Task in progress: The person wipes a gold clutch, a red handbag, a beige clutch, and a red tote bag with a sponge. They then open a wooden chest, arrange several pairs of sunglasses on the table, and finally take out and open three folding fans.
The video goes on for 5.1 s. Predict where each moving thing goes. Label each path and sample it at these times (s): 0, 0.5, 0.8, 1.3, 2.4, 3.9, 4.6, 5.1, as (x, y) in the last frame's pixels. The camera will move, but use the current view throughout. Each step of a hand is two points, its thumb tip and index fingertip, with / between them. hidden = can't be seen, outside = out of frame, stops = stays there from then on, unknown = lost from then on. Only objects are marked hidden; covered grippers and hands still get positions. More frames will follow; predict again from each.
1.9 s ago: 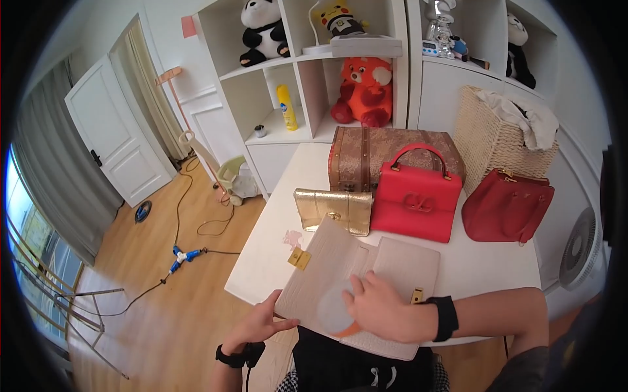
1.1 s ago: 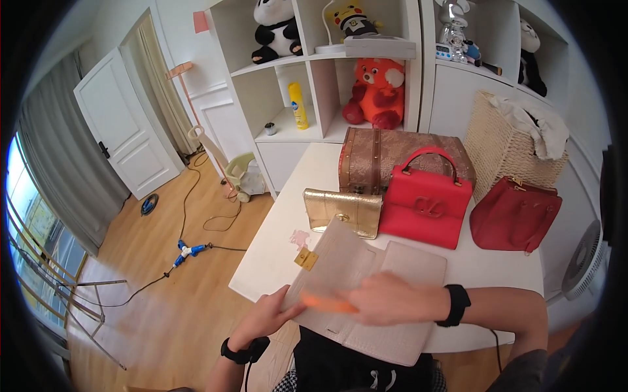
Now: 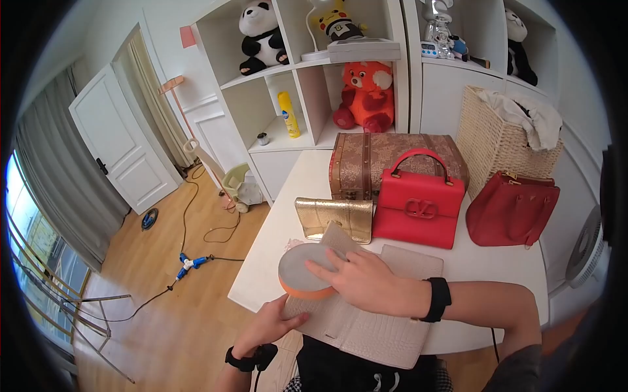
beige crocodile-pattern clutch: (368, 299) (364, 296) (366, 295) (391, 297) (394, 301) (367, 287) (325, 244) (328, 245)
round orange and grey sponge: (308, 271) (349, 320) (374, 315) (471, 281) (474, 276) stops
left hand: (309, 314)/(302, 291) (300, 304)/(298, 296) (305, 306)/(297, 298) (357, 348)/(358, 298) (382, 367)/(399, 319) (314, 325)/(331, 286) (306, 289)/(282, 243) (315, 297)/(299, 250)
right hand: (340, 282)/(314, 259) (369, 316)/(353, 304) (396, 321)/(377, 310) (486, 297)/(481, 270) (412, 309)/(436, 259) (416, 290)/(421, 231) (370, 260)/(373, 218) (395, 274)/(404, 228)

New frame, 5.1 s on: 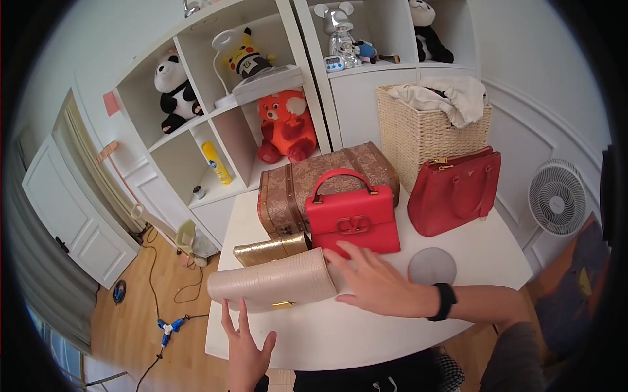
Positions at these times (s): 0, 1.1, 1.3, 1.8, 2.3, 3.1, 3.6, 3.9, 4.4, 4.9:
round orange and grey sponge: (432, 269) (458, 200) (459, 199) (456, 195) (456, 197) (452, 281) (438, 344) (432, 345) (447, 345) (496, 249)
dark red tote bag: (453, 192) (451, 192) (452, 194) (451, 193) (452, 196) (452, 261) (437, 277) (434, 280) stops
left hand: (274, 336)/(242, 298) (295, 348)/(276, 316) (290, 345)/(270, 312) (289, 349)/(267, 318) (301, 355)/(280, 325) (388, 375)/(389, 339) (414, 335)/(424, 311) (400, 332)/(413, 306) (411, 344)/(408, 307) (434, 320)/(418, 303)
right hand: (340, 297)/(332, 252) (469, 194)/(463, 183) (472, 192)/(465, 177) (466, 188)/(463, 168) (466, 191)/(455, 164) (479, 287)/(476, 276) (452, 327)/(449, 318) (454, 346)/(436, 320) (458, 360)/(447, 342) (508, 266)/(502, 239)

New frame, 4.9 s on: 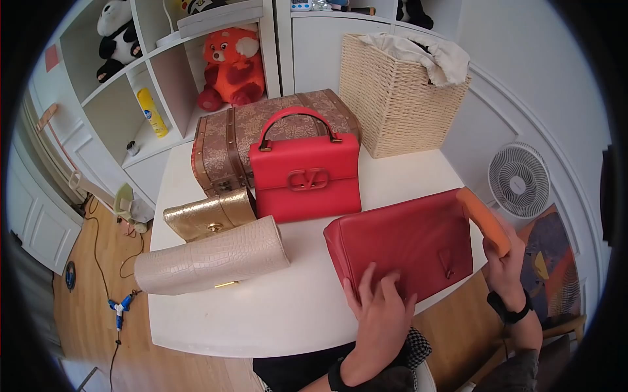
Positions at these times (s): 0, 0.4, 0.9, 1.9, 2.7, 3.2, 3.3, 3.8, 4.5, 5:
round orange and grey sponge: (483, 221) (457, 256) (380, 294) (333, 259) (445, 183) (475, 216) (476, 223) (480, 233) (440, 259) (417, 292)
left hand: (412, 297)/(393, 277) (404, 334)/(417, 318) (398, 338)/(407, 325) (399, 331)/(407, 312) (399, 333)/(409, 317) (402, 332)/(407, 319) (402, 331)/(406, 320) (404, 323)/(410, 303) (367, 319)/(373, 286) (374, 312)/(382, 279)
right hand: (493, 241)/(490, 211) (475, 274)/(466, 245) (410, 307)/(381, 288) (348, 299)/(338, 286) (463, 197)/(453, 176) (471, 240)/(467, 234) (473, 248)/(470, 242) (478, 260)/(480, 250) (445, 292)/(451, 258) (433, 313)/(426, 293)

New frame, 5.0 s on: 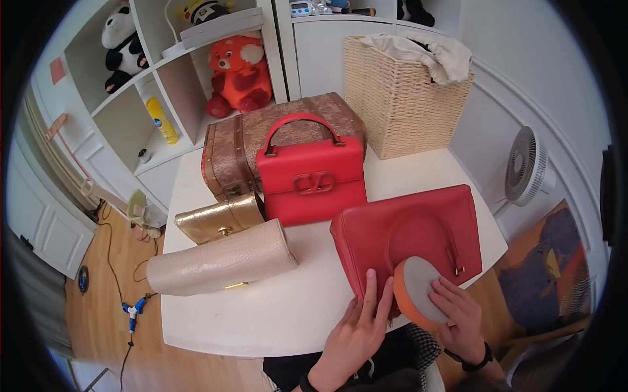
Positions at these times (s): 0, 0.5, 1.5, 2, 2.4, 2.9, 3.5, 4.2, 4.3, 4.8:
round orange and grey sponge: (422, 292) (454, 289) (410, 220) (458, 163) (459, 202) (440, 240) (374, 279) (363, 323) (346, 305) (349, 319)
dark red tote bag: (406, 247) (407, 246) (376, 245) (378, 236) (389, 227) (407, 234) (394, 227) (381, 237) stops
left hand: (378, 312)/(386, 279) (403, 326)/(405, 270) (367, 284)/(352, 240) (352, 274)/(357, 243) (351, 271)/(351, 234) (353, 292)/(331, 249) (347, 319)/(322, 279) (330, 331)/(322, 304) (324, 333)/(317, 315) (306, 328)/(297, 325)
right hand: (438, 314)/(430, 294) (462, 306)/(467, 291) (444, 248)/(427, 222) (476, 191)/(471, 161) (454, 221)/(457, 214) (431, 275)/(440, 253) (404, 301)/(386, 283) (405, 338)/(399, 311) (391, 324)/(365, 308) (376, 328)/(357, 320)

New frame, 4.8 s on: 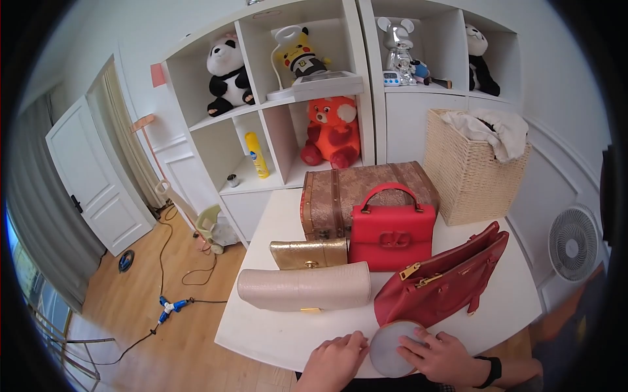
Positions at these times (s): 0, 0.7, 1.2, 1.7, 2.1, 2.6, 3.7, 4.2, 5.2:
round orange and grey sponge: (398, 349) (474, 321) (510, 253) (499, 276) (495, 290) (490, 304) (476, 347) (500, 298) (522, 253)
dark red tote bag: (442, 279) (446, 276) (446, 278) (449, 284) (458, 287) (465, 295) (461, 291) (454, 299) (455, 296)
left hand: (367, 347)/(360, 344) (415, 329)/(405, 295) (407, 333)/(383, 300) (404, 338)/(387, 320) (414, 343)/(405, 329) (430, 351)/(419, 344) (436, 349)/(426, 339) (416, 360)/(408, 346) (443, 346)/(421, 315)
right hand: (417, 359)/(405, 350) (490, 329)/(486, 322) (514, 272)/(519, 259) (495, 299)/(501, 285) (487, 313)/(495, 295) (483, 327)/(491, 307) (487, 346)/(477, 346) (487, 326)/(497, 305) (525, 274)/(533, 267)

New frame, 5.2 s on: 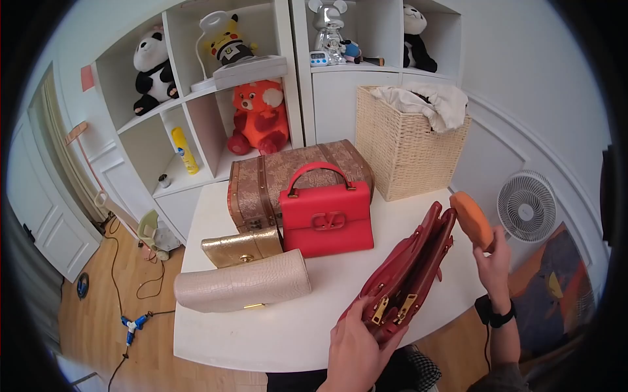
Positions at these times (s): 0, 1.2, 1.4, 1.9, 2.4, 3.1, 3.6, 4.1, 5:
round orange and grey sponge: (472, 221) (424, 237) (415, 250) hidden hidden (460, 271) stops
dark red tote bag: (402, 276) (414, 303) (412, 305) (409, 295) (402, 291) (395, 275) (444, 214) (421, 196) (431, 189)
left hand: (401, 328)/(369, 300) (389, 377)/(410, 345) (385, 376)/(407, 343) (378, 365)/(399, 328) (377, 343)/(381, 308) (348, 366)/(322, 336) (359, 371)/(344, 342) (358, 371)/(343, 343) (342, 359)/(326, 331)
right hand: (479, 242)/(487, 234) (451, 241)/(439, 237) (443, 253)/(424, 246) (470, 281)/(470, 272) (467, 284)/(453, 235) (447, 260)/(442, 246) (479, 191)/(477, 174) (444, 180)/(442, 160) (342, 217)/(346, 177)

